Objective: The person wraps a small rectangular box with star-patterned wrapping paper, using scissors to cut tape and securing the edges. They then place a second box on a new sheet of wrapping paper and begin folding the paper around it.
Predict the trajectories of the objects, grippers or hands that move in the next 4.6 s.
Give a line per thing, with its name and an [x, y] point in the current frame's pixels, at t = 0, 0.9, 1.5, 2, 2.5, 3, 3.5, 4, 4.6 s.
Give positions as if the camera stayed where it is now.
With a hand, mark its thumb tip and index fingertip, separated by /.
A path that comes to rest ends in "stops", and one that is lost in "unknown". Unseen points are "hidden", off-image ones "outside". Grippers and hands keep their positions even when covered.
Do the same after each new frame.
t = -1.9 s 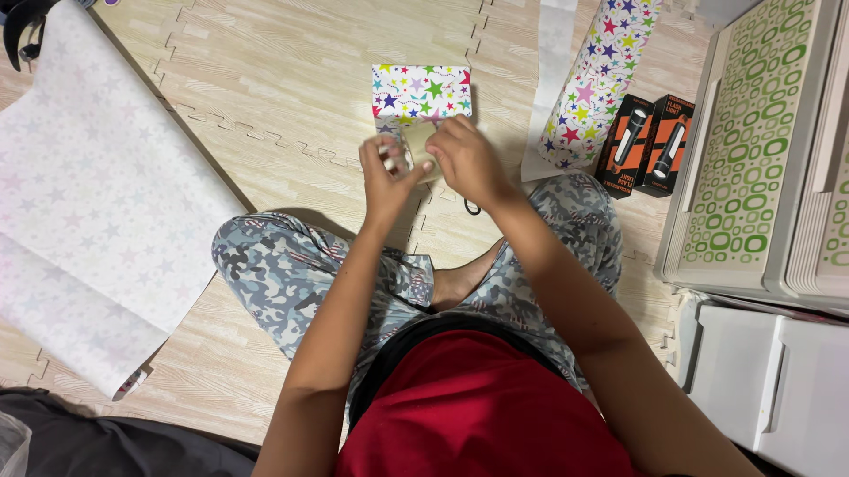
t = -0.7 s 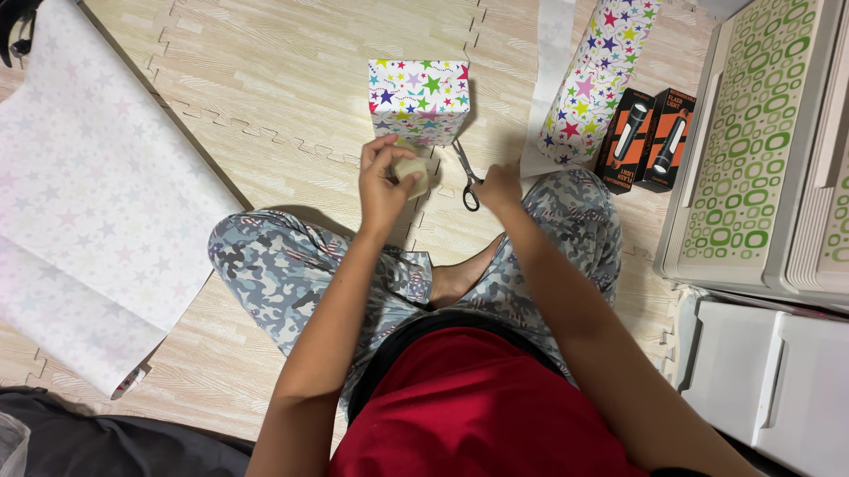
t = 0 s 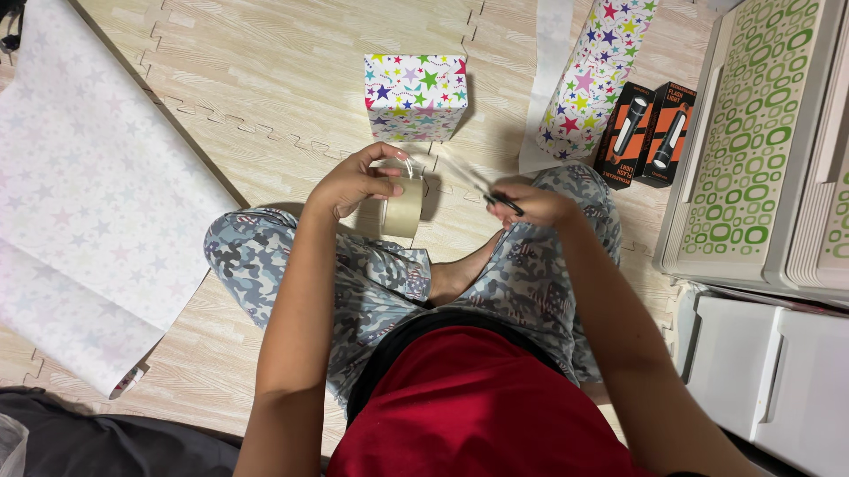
black-handled scissors: [480, 186] [454, 188] [459, 188] [461, 179] stops
piece of clear tape: hidden hidden [416, 165] [429, 149] [422, 123] [418, 113] [421, 108] [422, 103] [431, 109]
left hand: [397, 194]/[404, 160] [397, 202]/[408, 164] [419, 203]/[425, 164] [426, 170]/[425, 146] [415, 127]/[414, 124] [407, 112]/[411, 118] [409, 115]/[413, 105] [417, 107]/[417, 99] [427, 120]/[424, 106]
right hand: [493, 210]/[495, 213] [470, 208]/[485, 203] [469, 214]/[485, 191] [436, 154]/[434, 146] [434, 126]/[430, 118] [430, 121]/[429, 95] [437, 103]/[434, 100] [427, 101]/[433, 100] [439, 103]/[443, 106]

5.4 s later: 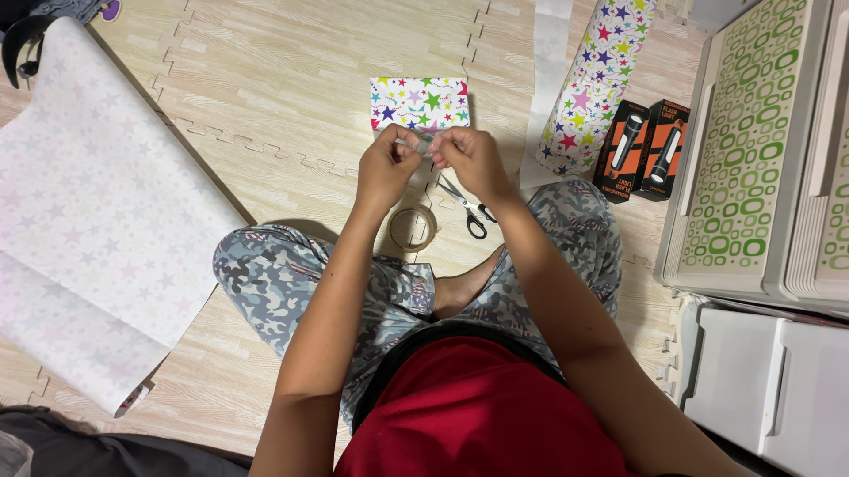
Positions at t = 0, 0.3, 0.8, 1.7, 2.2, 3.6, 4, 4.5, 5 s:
piece of clear tape: [422, 146] [424, 145] [429, 143] [416, 149] [418, 148] [415, 148] [411, 149] [403, 124] [385, 107]
left hand: [418, 155]/[415, 145] [426, 154]/[417, 143] [426, 160]/[417, 139] [415, 148]/[406, 139] [420, 146]/[410, 142] [415, 154]/[404, 138] [414, 158]/[403, 140] [410, 159]/[383, 108] [377, 119]/[361, 106]
right hand: [440, 141]/[432, 147] [442, 143]/[430, 150] [456, 143]/[446, 127] [422, 166]/[423, 142] [424, 150]/[431, 151] [427, 143]/[422, 141] [419, 148]/[423, 142] [423, 121]/[421, 117] [410, 93]/[413, 85]

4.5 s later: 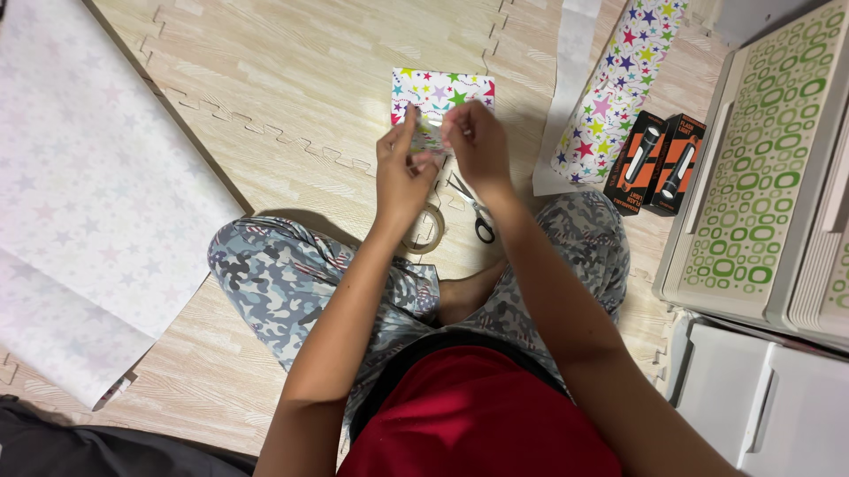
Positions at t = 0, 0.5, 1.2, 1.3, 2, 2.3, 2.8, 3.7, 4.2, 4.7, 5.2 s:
box wrapped in star paper: [439, 103] [439, 103] [439, 103] [439, 103] [439, 103] [446, 111] [447, 114] [448, 120] [445, 126] [449, 133] [445, 138]
piece of clear tape: [430, 126] [410, 105] [412, 116] [412, 116] [409, 116] [404, 120] [405, 120] hidden hidden hidden hidden
left hand: [433, 164]/[410, 107] [401, 118]/[384, 101] [405, 124]/[397, 111] [405, 125]/[397, 112] [401, 119]/[399, 112] [409, 123]/[397, 114] [411, 129]/[397, 118] [415, 138]/[396, 127] [412, 140]/[395, 133] [417, 152]/[400, 105] [435, 145]/[390, 103]
right hand: [451, 125]/[449, 120] [438, 93]/[443, 85] [420, 108]/[430, 96] [420, 110]/[430, 97] [416, 110]/[438, 64] [400, 115]/[450, 60] [412, 110]/[437, 85] [415, 125]/[428, 92] [416, 123]/[426, 100] [484, 115]/[488, 107] [465, 145]/[489, 95]

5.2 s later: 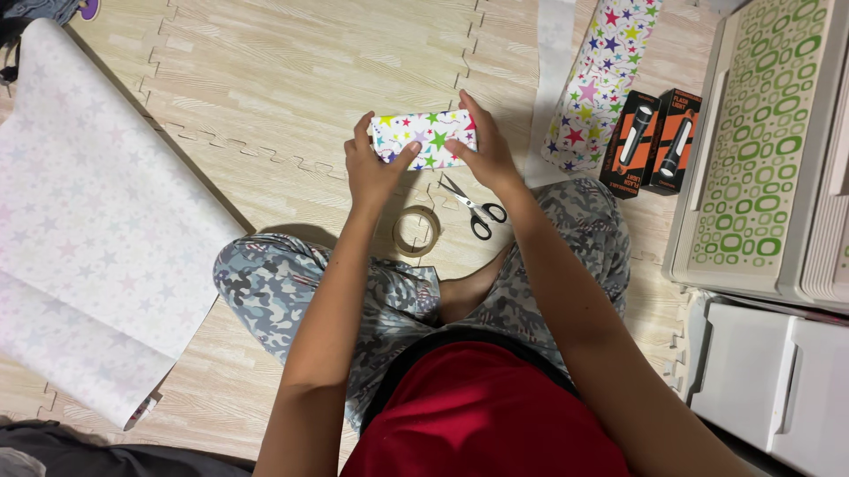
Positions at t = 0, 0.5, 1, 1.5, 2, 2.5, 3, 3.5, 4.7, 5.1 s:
box wrapped in star paper: [423, 140] [425, 143] [425, 181] [433, 143] [418, 135] [426, 141] [424, 138] [426, 151] [428, 132] [424, 125]
left hand: [416, 148]/[368, 113] [400, 148]/[372, 114] [398, 166]/[404, 171] [386, 138]/[372, 107] [361, 126]/[351, 98] [377, 132]/[356, 90] [356, 122]/[351, 87] [337, 137]/[335, 115] [328, 184]/[386, 148] [376, 157]/[373, 132]
right hand: [446, 145]/[463, 94] [461, 165]/[472, 102] [448, 170]/[446, 174] [482, 141]/[466, 124] [471, 127]/[458, 102] [481, 123]/[465, 102] [483, 118]/[459, 99] [460, 127]/[453, 89] [495, 102]/[484, 62] [497, 114]/[482, 80]

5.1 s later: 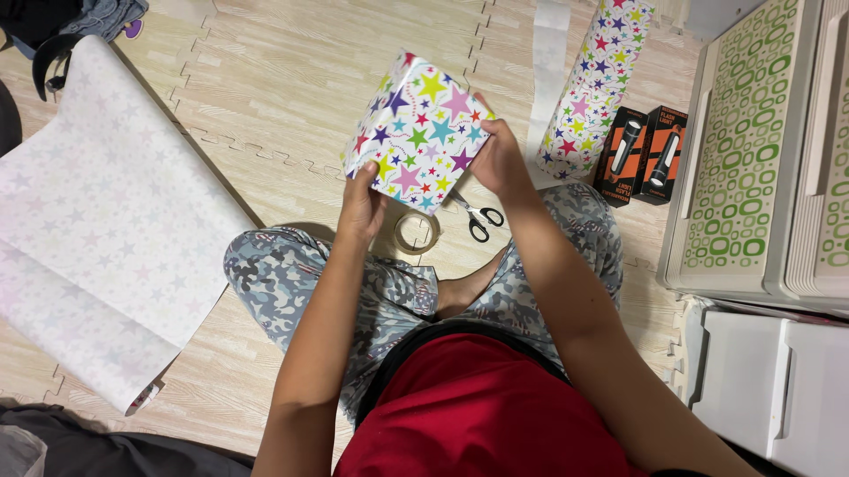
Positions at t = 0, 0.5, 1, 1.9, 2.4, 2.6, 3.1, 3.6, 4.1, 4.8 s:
box wrapped in star paper: [419, 135] [423, 155] [420, 134] [412, 22] [415, 34] stops
orange and black flashlight box: [621, 154] [621, 154] [621, 154] [621, 154] [621, 154] [621, 154] [629, 147] [465, 111] [395, 148] [416, 141]
left hand: [374, 160]/[373, 141] [376, 126]/[372, 134] [378, 104]/[388, 121] [392, 69]/[368, 57] [514, 127]/[516, 120] [554, 142]/[555, 141] [542, 149]/[541, 145] [425, 106]/[414, 111] [365, 165]/[351, 166] [523, 144]/[518, 134]
right hand: [485, 124]/[472, 96] [479, 138]/[473, 107] [460, 145]/[459, 131] [444, 42]/[446, 51] [583, 129]/[594, 122] [605, 173]/[635, 161] [606, 169]/[637, 165] [488, 155]/[501, 97] [439, 159]/[415, 119] [557, 145]/[602, 135]

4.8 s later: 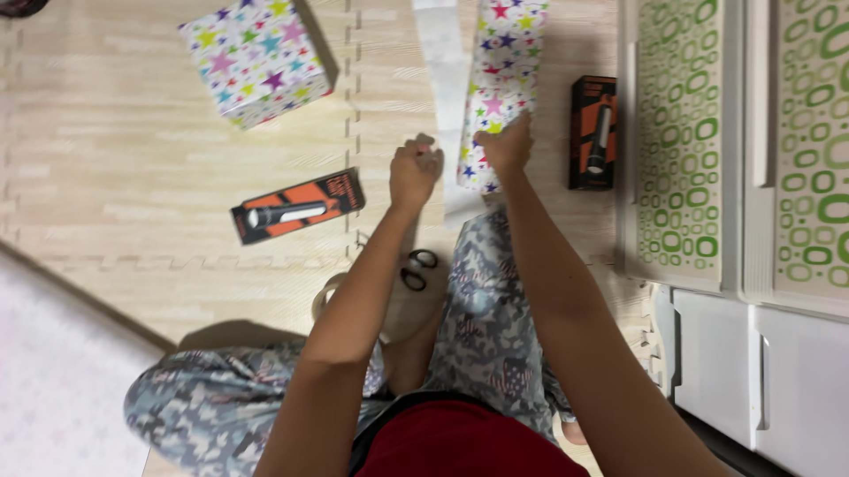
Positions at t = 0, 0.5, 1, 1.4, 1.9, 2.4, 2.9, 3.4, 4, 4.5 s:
orange and black flashlight box: [297, 207] [297, 207] [297, 207] [287, 208] [298, 209] [450, 160] [270, 197] [296, 238] [270, 233] [256, 239]
narrow sheet of star wrapping paper: [504, 82] [485, 84] [353, 108] [233, 148] [238, 159] [307, 167] [331, 171] [352, 163] [318, 183] [297, 198]
small scrap of star wrapping paper: [492, 133] [563, 107] [562, 118] stops
left hand: [433, 161]/[424, 150] [441, 146]/[437, 127] [266, 121]/[264, 113] [115, 192]/[111, 186] [116, 213]/[122, 200] [228, 277]/[238, 268] [271, 299]/[271, 279] [290, 261]/[280, 267] [219, 274]/[207, 257] [221, 272]/[215, 256]
right hand: [478, 136]/[526, 111] [543, 118]/[560, 111] [393, 128]/[400, 101] [319, 233]/[284, 183] [322, 221]/[321, 186] [452, 170]/[473, 154] [321, 204]/[298, 165] [335, 233]/[295, 210] [305, 233]/[266, 211] [309, 221]/[275, 200]

